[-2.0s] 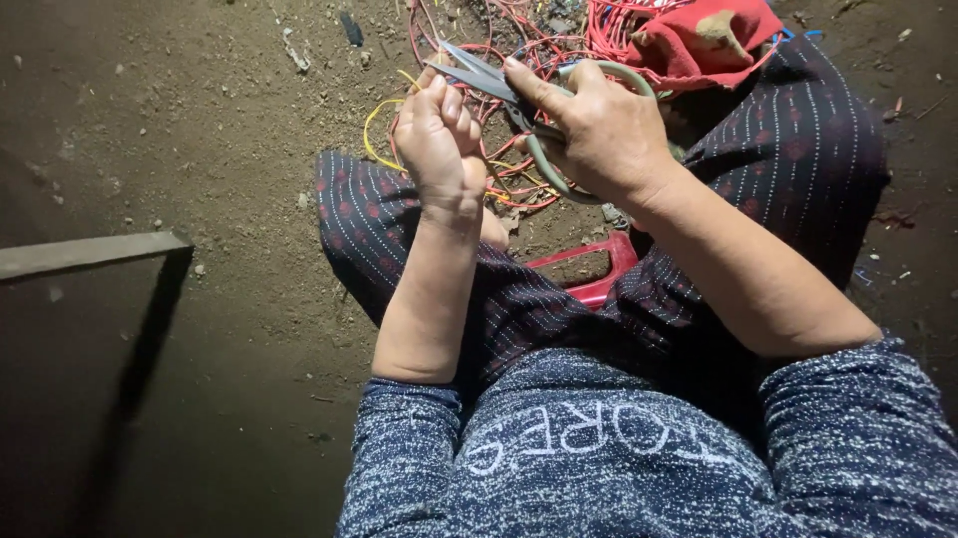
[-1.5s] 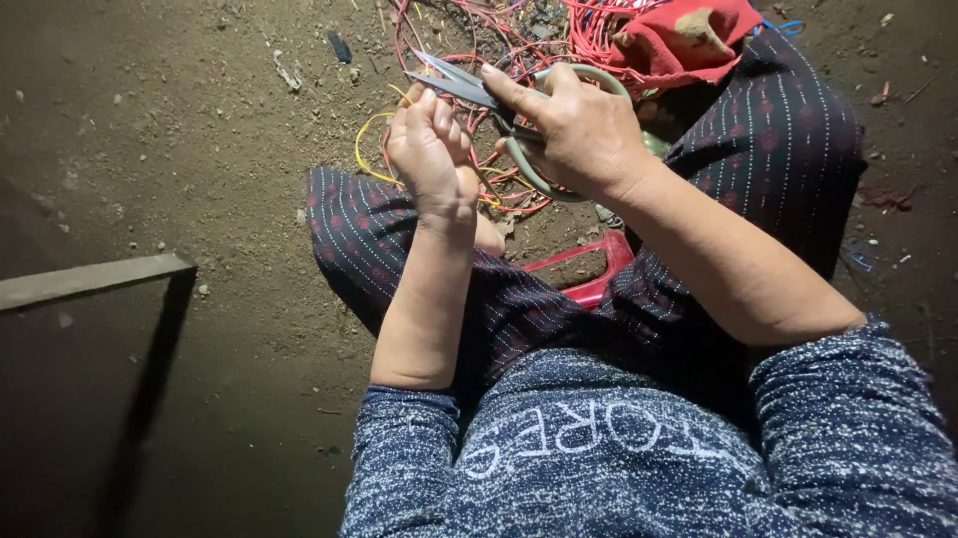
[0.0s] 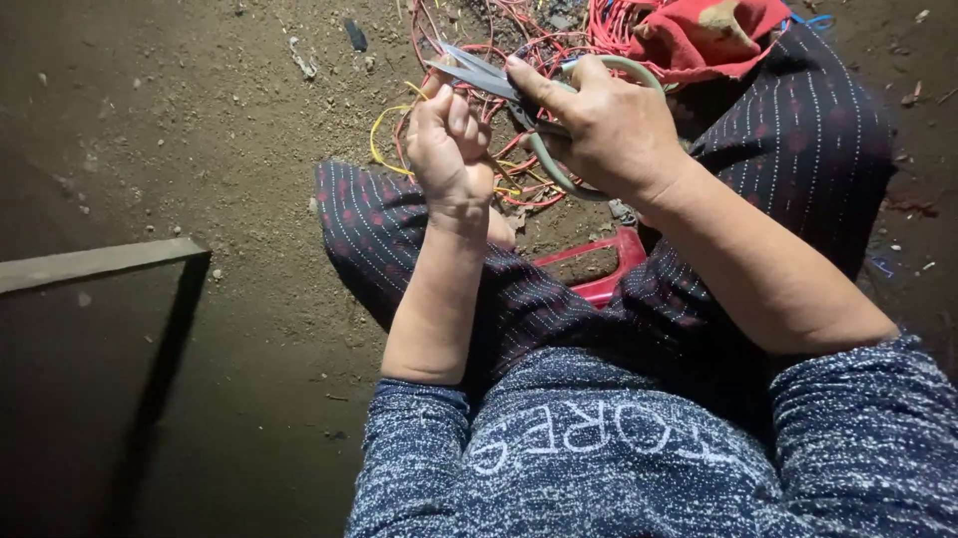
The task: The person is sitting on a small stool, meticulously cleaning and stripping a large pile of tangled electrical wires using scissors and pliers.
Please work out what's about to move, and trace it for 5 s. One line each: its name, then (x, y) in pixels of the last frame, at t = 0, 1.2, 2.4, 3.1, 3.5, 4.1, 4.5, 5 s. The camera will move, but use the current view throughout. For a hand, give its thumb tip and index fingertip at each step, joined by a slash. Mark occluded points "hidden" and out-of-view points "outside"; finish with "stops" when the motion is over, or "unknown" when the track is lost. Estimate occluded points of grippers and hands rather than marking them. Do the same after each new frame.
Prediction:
large scissors with grey-green handles: (524, 102) (524, 98) (567, 51) (537, 94) (571, 68) (554, 101) (539, 116) (534, 115)
thin yellow wire: (430, 99) (421, 100) (516, 130) (511, 125) (526, 115) (434, 99) stops
left hand: (443, 92)/(445, 59) (432, 92)/(434, 57) (522, 100)/(527, 104) (527, 95)/(528, 101) (538, 107)/(544, 103) (443, 85)/(452, 67) (452, 92)/(452, 75) (450, 94)/(448, 80)
right hand: (530, 131)/(514, 64) (562, 138)/(514, 64) (535, 78)/(538, 7) (539, 87)/(531, 25) (565, 68)/(562, 63) (540, 170)/(544, 61) (536, 168)/(530, 82) (530, 146)/(521, 77)

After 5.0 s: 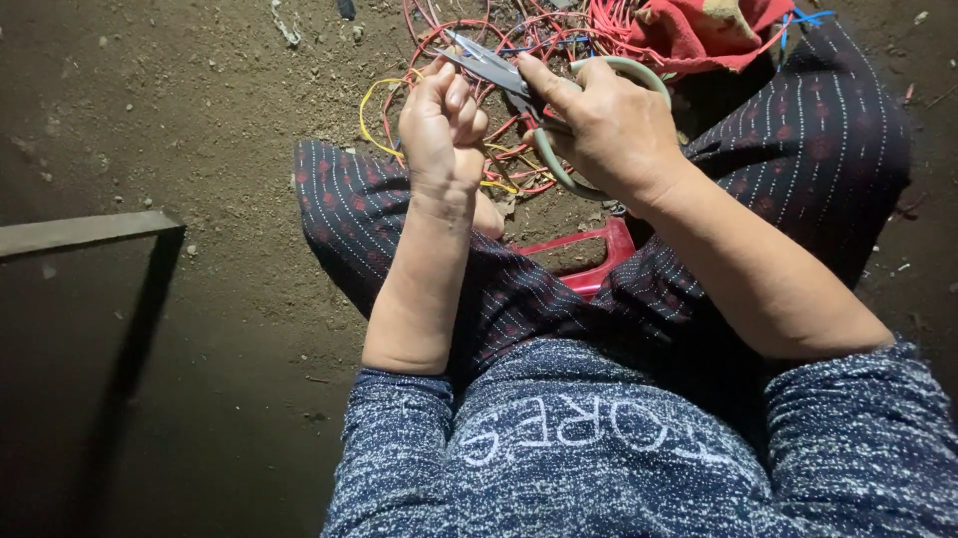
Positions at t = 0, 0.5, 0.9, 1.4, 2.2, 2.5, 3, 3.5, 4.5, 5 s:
large scissors with grey-green handles: (536, 99) (526, 93) (525, 91) (546, 96) (576, 53) (548, 73) (549, 78) (593, 40) (524, 91) (519, 90)
thin yellow wire: (433, 81) (437, 85) (439, 87) (434, 76) (505, 100) (506, 104) (495, 91) (461, 79) (429, 80) (422, 84)
left hand: (447, 71)/(446, 56) (456, 75)/(448, 79) (461, 75)/(453, 75) (453, 71)/(461, 51) (519, 89)/(521, 81) (520, 79)/(520, 79) (503, 62)/(510, 67) (477, 65)/(482, 49) (440, 74)/(438, 88) (438, 83)/(434, 69)
right hand: (530, 132)/(525, 56) (526, 127)/(516, 55) (528, 126)/(514, 52) (538, 125)/(515, 59) (545, 59)/(554, 17) (547, 80)/(528, 16) (553, 90)/(533, 41) (582, 37)/(611, 25) (516, 124)/(514, 47) (510, 125)/(511, 45)

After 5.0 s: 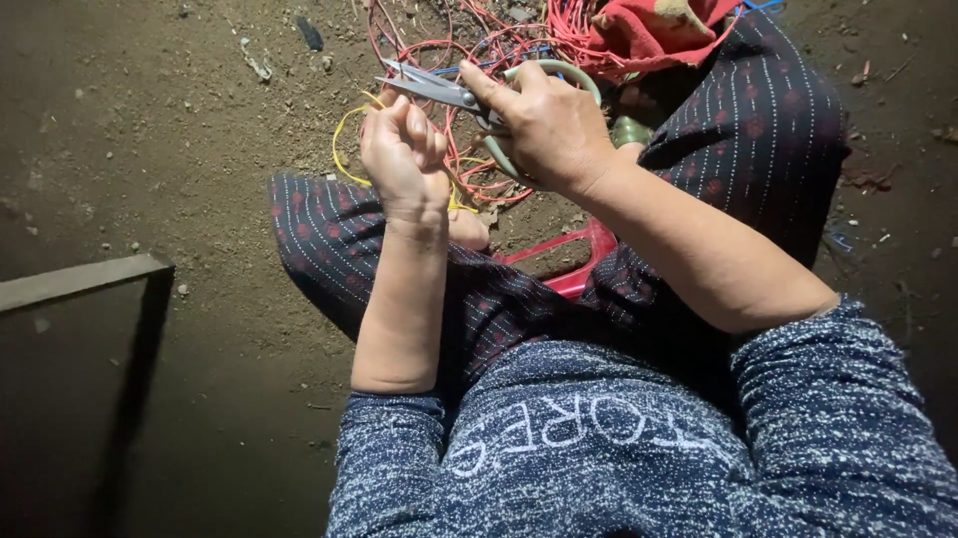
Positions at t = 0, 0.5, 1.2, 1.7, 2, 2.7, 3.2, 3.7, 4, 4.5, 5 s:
large scissors with grey-green handles: (479, 105) (495, 103) (463, 92) (470, 83) (511, 33) (509, 61) (482, 74) (460, 91) (543, 63) (535, 54) (493, 100)
thin yellow wire: (386, 108) (382, 98) (373, 102) (384, 95) (424, 99) (481, 109) (476, 110) (459, 120) (483, 109) (409, 98) (383, 96)
left hand: (401, 105)/(396, 92) (386, 95)/(401, 60) (386, 94)/(388, 111) (397, 91)/(400, 62) (436, 99)/(441, 63) (492, 96)/(490, 101) (478, 100)/(487, 80) (461, 99)/(475, 89) (485, 107)/(495, 103) (422, 87)/(429, 71) (396, 86)/(396, 70)
right hand: (475, 138)/(466, 63) (480, 136)/(477, 69) (481, 114)/(443, 76) (476, 108)/(450, 58) (510, 38)/outside (488, 74)/(486, 26) (480, 95)/(477, 52) (460, 105)/(453, 70) (502, 79)/(512, 8) (516, 74)/(520, 15) (494, 151)/(484, 71)

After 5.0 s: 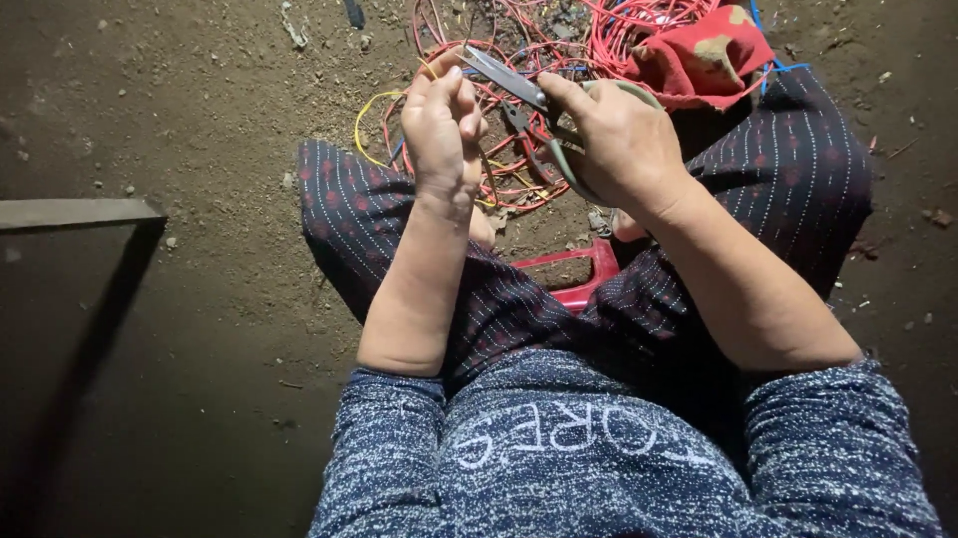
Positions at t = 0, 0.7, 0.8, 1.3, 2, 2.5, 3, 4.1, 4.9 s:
large scissors with grey-green handles: (548, 105) (549, 98) (544, 101) (548, 108) (533, 103) (561, 120) (523, 97) (532, 78) (604, 48)
thin yellow wire: (439, 81) (444, 81) (440, 82) (430, 80) (433, 80) (444, 77) (424, 75) (447, 77) (513, 99)
left hand: (454, 73)/(457, 58) (460, 80)/(462, 63) (458, 81)/(460, 64) (441, 80)/(452, 62) (442, 80)/(449, 68) (453, 72)/(462, 68) (434, 79)/(440, 63) (453, 79)/(475, 65) (530, 96)/(534, 86)
right hand: (538, 153)/(544, 75) (552, 110)/(540, 54) (535, 126)/(535, 61) (534, 140)/(538, 72) (534, 116)/(529, 58) (537, 148)/(527, 83) (544, 129)/(508, 83) (536, 98)/(517, 48) (566, 58)/(583, 49)

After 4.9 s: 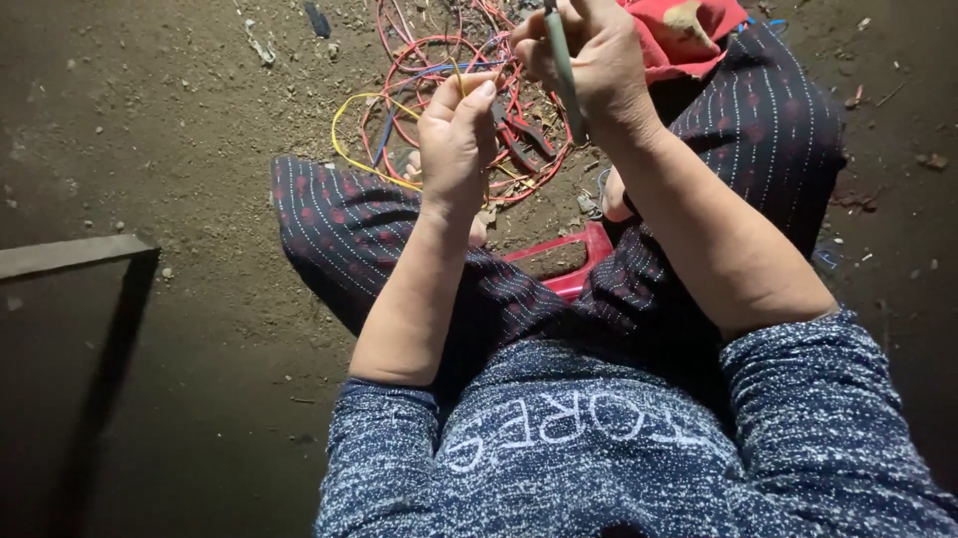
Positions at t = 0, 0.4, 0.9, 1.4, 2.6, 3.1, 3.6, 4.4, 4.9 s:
large scissors with grey-green handles: (554, 30) (549, 37) (532, 74) (538, 78) (524, 112) (522, 120) (522, 121) (572, 57) (539, 68)
thin yellow wire: (470, 93) (487, 104) (481, 123) (475, 125) (397, 79) (411, 82) (418, 81) (410, 64) (424, 70)
left hand: (488, 87)/(491, 77) (507, 91)/(507, 92) (498, 87)/(499, 87) (481, 78)/(490, 82) (420, 79)/(416, 99) (436, 81)/(427, 98) (435, 87)/(433, 94) (399, 63)/(406, 47) (418, 65)/(422, 49)
right hand: (518, 45)/(532, 33) (526, 68)/(526, 47) (501, 76)/(511, 14) (505, 89)/(521, 17) (523, 159)/(490, 90) (509, 160)/(498, 105) (505, 154)/(496, 114) (536, 94)/outside (507, 87)/(515, 45)

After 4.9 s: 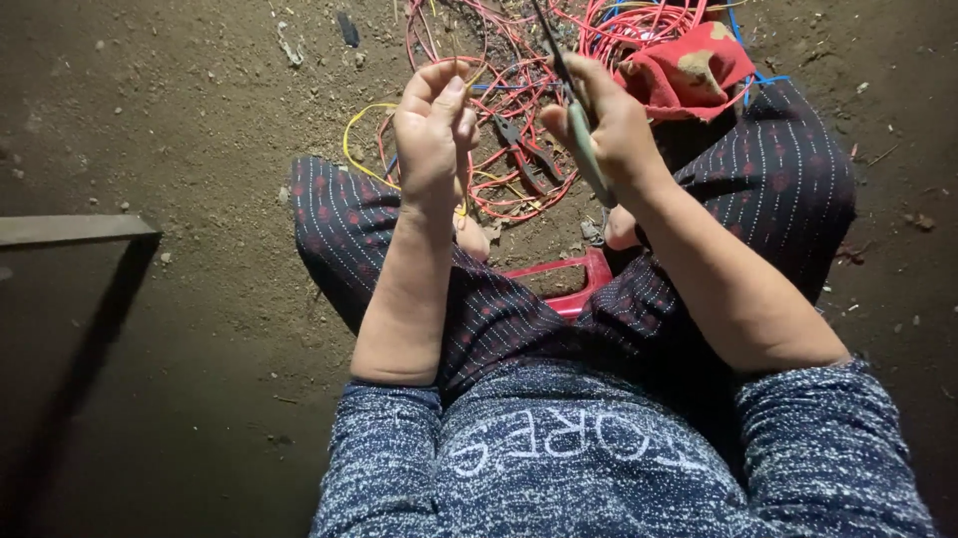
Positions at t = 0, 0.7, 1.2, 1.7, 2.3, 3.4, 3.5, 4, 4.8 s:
large scissors with grey-green handles: (572, 97) (531, 107) (554, 99) (533, 107) (528, 108) (580, 62) (554, 84) (546, 104) (530, 105)
right hand: (543, 111)/(550, 74) (538, 135)/(533, 74) (541, 137)/(551, 65) (541, 151)/(537, 75) (541, 151)/(531, 72) (584, 101)/(592, 23) (568, 113)/(555, 53) (550, 127)/(539, 74) (523, 132)/(519, 71)

